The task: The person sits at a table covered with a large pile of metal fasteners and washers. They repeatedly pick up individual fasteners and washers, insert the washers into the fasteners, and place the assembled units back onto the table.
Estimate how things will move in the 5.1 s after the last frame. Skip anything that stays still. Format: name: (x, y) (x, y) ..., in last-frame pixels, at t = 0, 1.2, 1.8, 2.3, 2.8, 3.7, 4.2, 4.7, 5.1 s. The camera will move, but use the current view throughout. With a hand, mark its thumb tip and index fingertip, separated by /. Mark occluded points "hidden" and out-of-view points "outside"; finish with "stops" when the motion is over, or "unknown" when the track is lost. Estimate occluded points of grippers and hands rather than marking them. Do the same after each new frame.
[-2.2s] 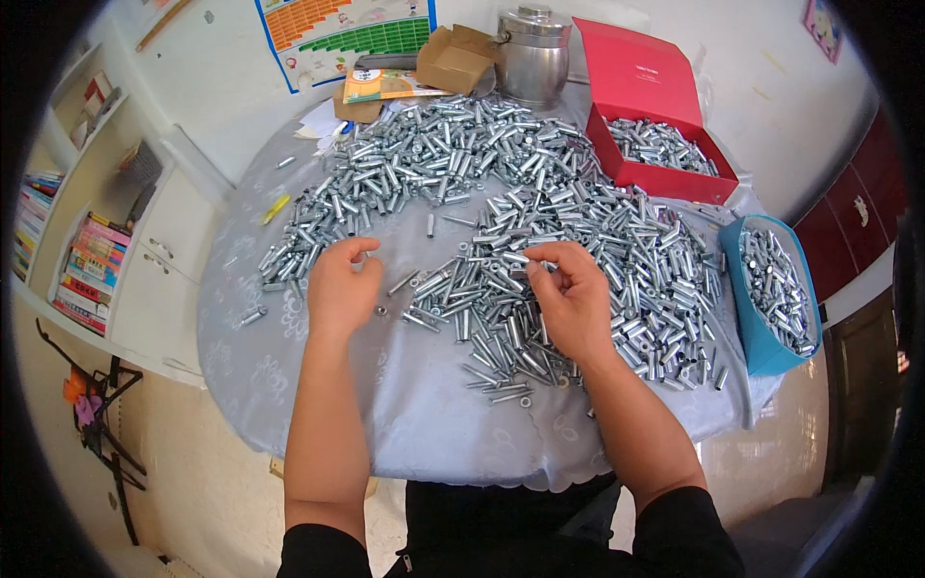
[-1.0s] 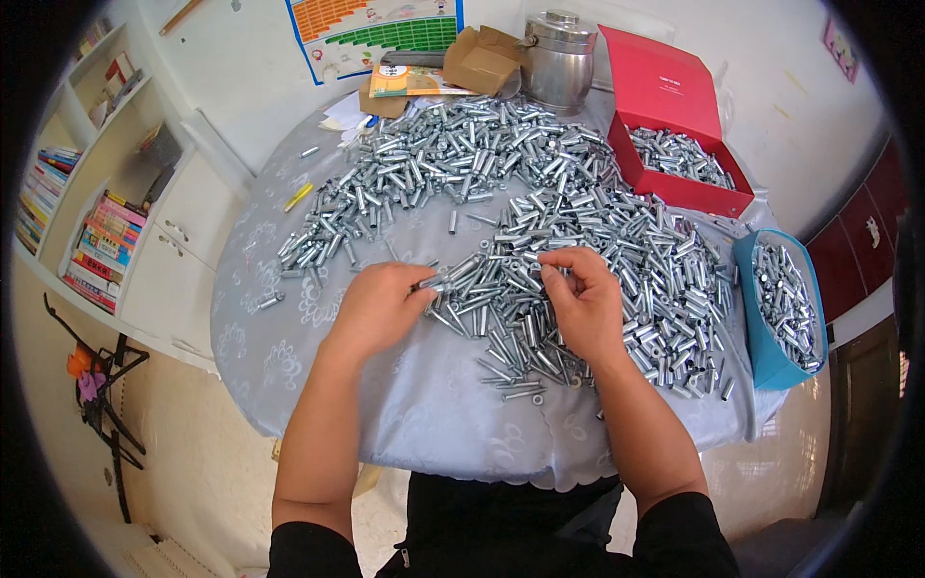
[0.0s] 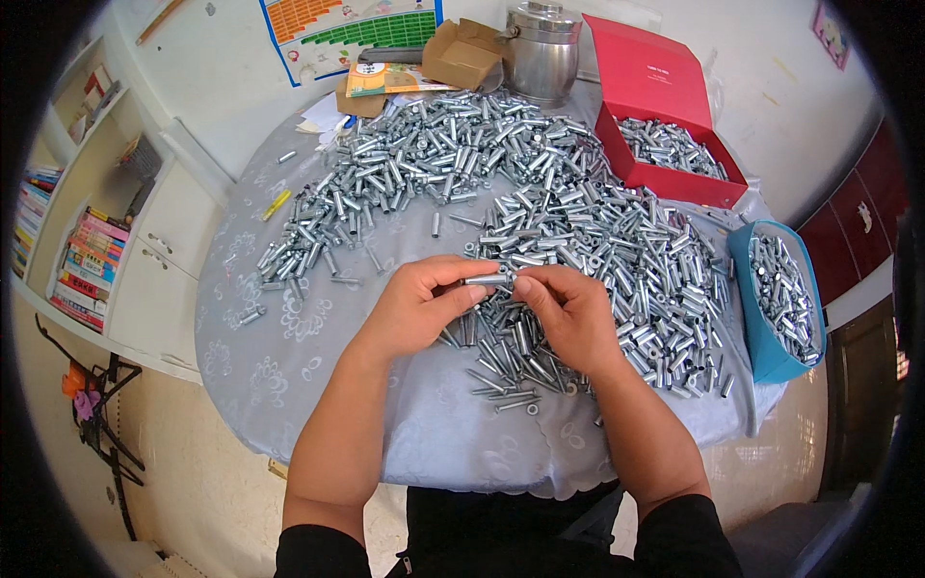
silver sleeve anchor bolt: (486, 280) (498, 273) (516, 279) (506, 267) (507, 268) (505, 268) (501, 272) (499, 272) (490, 265)
left hand: (480, 298)/(493, 269) (487, 285)/(494, 268) (503, 290)/(509, 274) (483, 266)/(492, 265) (484, 268)/(491, 269) (482, 266)/(490, 272) (480, 259)/(484, 286) (476, 256)/(485, 284) (470, 250)/(477, 280)
right hand: (518, 288)/(518, 279) (531, 275)/(528, 277) (545, 259)/(543, 292) (528, 276)/(530, 256) (527, 274)/(526, 264) (525, 276)/(524, 264) (528, 289)/(526, 265) (525, 287)/(526, 272) (533, 287)/(533, 260)

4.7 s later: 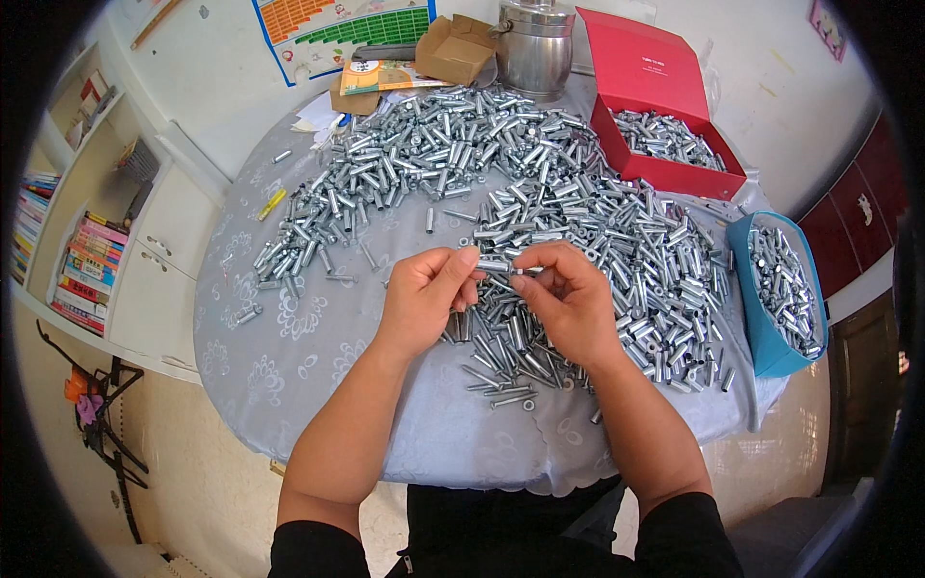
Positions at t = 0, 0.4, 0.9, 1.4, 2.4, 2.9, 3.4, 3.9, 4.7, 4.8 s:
silver sleeve anchor bolt: hidden hidden hidden hidden hidden (439, 301) (485, 279) (491, 270) (498, 267) (499, 266)
left hand: (470, 251)/(479, 279) (463, 245)/(472, 275) (474, 253)/(478, 284) (477, 262)/(487, 256) (446, 316)/(458, 287) (451, 320)/(444, 294) (469, 266)/(469, 257) (472, 272)/(482, 261) (475, 263)/(483, 263) (473, 262)/(482, 263)
right hand: (520, 281)/(521, 266) (528, 281)/(527, 253) (516, 288)/(516, 263) (522, 278)/(521, 259) (538, 267)/(539, 243) (537, 268)/(539, 246) (506, 290)/(509, 282) (514, 281)/(513, 277) (518, 280)/(515, 268) (521, 271)/(518, 258)

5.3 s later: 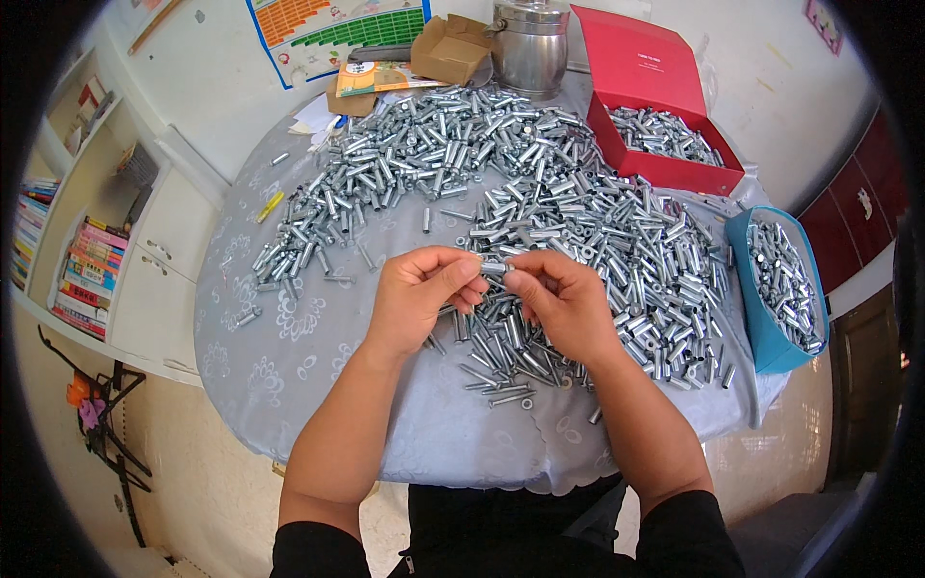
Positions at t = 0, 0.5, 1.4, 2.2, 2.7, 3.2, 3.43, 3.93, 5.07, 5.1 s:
left hand: (468, 260)/(477, 262) (468, 261)/(478, 259) (468, 261)/(477, 256) (465, 256)/(473, 254) (468, 263)/(476, 252) (481, 277)/(487, 262) (478, 275)/(482, 263) (424, 243)/(429, 242) (471, 275)/(477, 257) (472, 276)/(477, 257)
right hand: (511, 280)/(509, 266) (512, 282)/(511, 264) (512, 276)/(513, 258) (524, 276)/(526, 254) (523, 275)/(528, 243) (514, 282)/(512, 259) (515, 280)/(513, 262) (552, 254)/(553, 233) (518, 270)/(518, 263) (519, 270)/(518, 264)

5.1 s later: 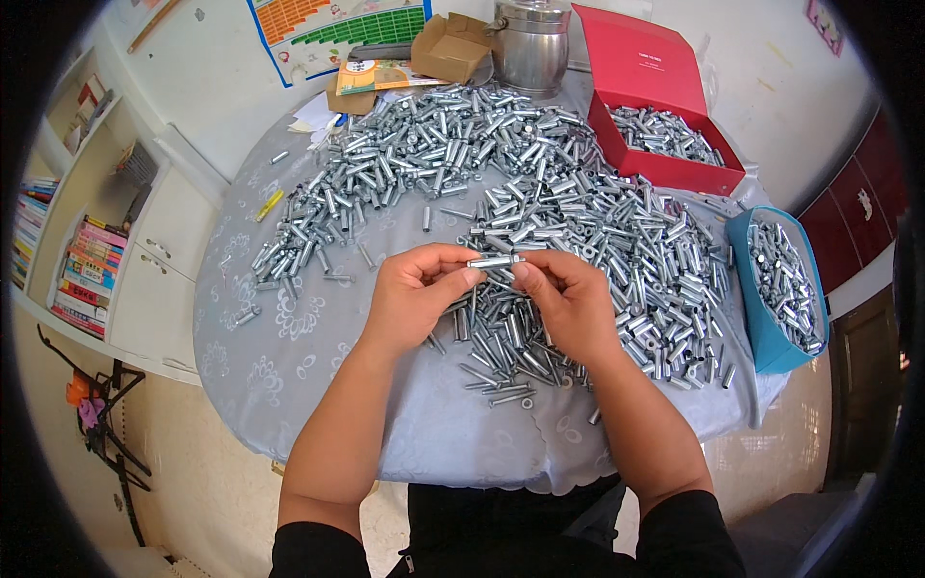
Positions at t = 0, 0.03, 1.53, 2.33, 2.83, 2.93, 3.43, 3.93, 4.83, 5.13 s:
left hand: (471, 275)/(477, 257) (471, 275)/(477, 257) (476, 265)/(480, 256) (476, 266)/(480, 255) (479, 268)/(483, 258) (479, 268)/(483, 258) (477, 265)/(483, 255) (469, 251)/(473, 276) (472, 254)/(474, 274) (466, 258)/(472, 260)

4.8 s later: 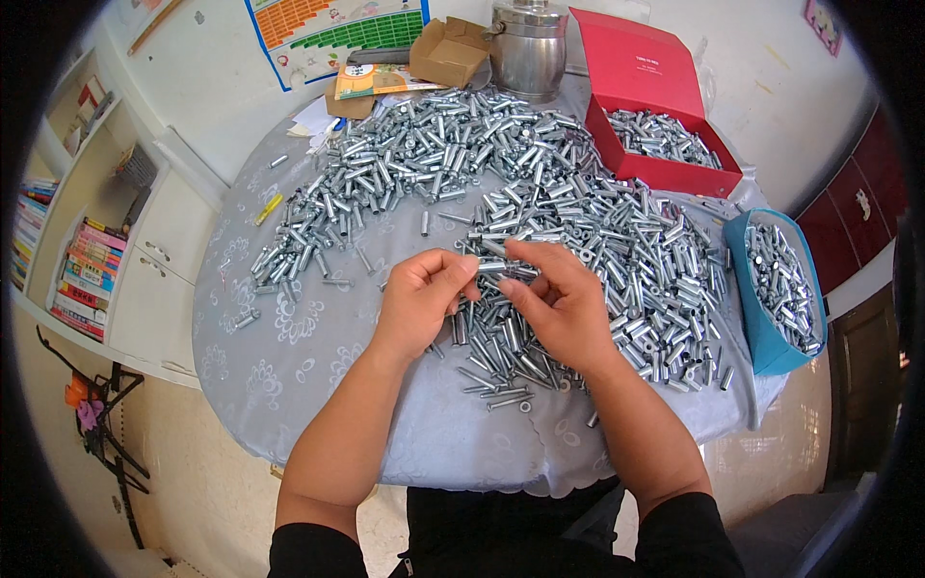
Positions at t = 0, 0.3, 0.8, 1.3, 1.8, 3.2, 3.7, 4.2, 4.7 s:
silver sleeve anchor bolt: (491, 266) (493, 266) (512, 257) hidden hidden hidden hidden hidden hidden
handful of silver anchor bolts: hidden hidden hidden hidden (444, 131) (416, 148) (402, 194) (404, 252) (410, 276)
left hand: (470, 258)/(472, 278) (464, 262)/(470, 264) (446, 255)/(456, 250) (445, 262)/(448, 255) (434, 193)/(421, 177) (424, 170)/(408, 147) (407, 220)/(396, 196) (404, 275)/(397, 245) (408, 303)/(406, 280)
right hand: (516, 285)/(513, 250) (524, 281)/(521, 254) (536, 270)/(536, 252) (537, 265)/(533, 247) (488, 182)/(489, 166) (427, 146)/(437, 139) (407, 196)/(418, 185) (419, 252)/(418, 233) (449, 298)/(427, 276)

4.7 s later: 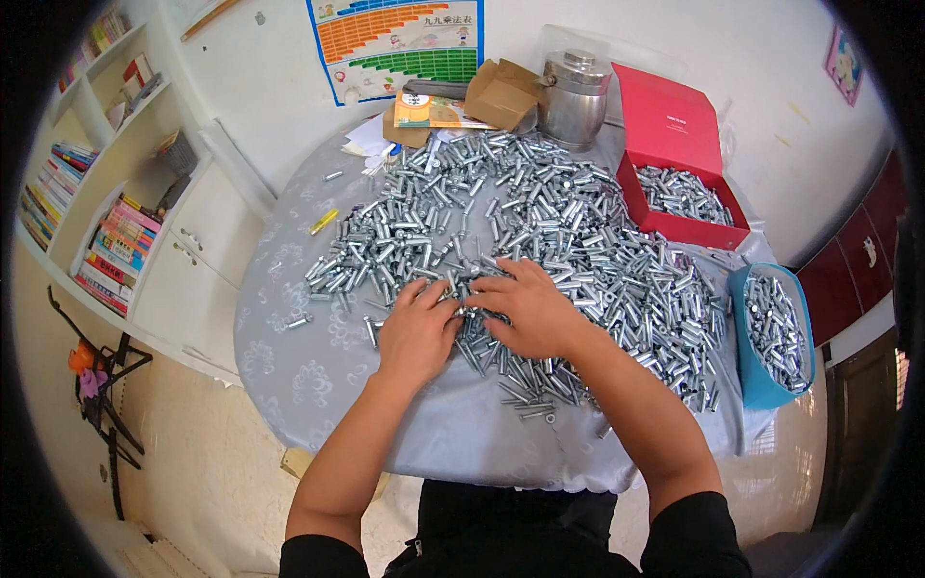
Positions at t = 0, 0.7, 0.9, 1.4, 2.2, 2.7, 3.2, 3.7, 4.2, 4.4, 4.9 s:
handful of silver anchor bolts: (462, 301) (505, 304) (505, 304) hidden hidden hidden hidden hidden hidden hidden hidden
left hand: (457, 324)/(456, 303) (481, 279)/(473, 275) (480, 286)/(472, 283) (496, 287)/(501, 266) (539, 306)/(543, 292) (539, 300)/(543, 289) (540, 301)/(545, 290) (541, 303)/(545, 292) (540, 300)/(545, 290) (539, 297)/(544, 291) (536, 289)/(538, 300)
right hand: (494, 322)/(477, 302) (546, 330)/(532, 318) (566, 302)/(561, 293) (539, 328)/(544, 323) (572, 295)/(567, 299) (574, 297)/(567, 294) (571, 300)/(565, 293) (579, 293)/(569, 292) (576, 296)/(568, 292) (576, 296)/(569, 290) (574, 308)/(572, 295)

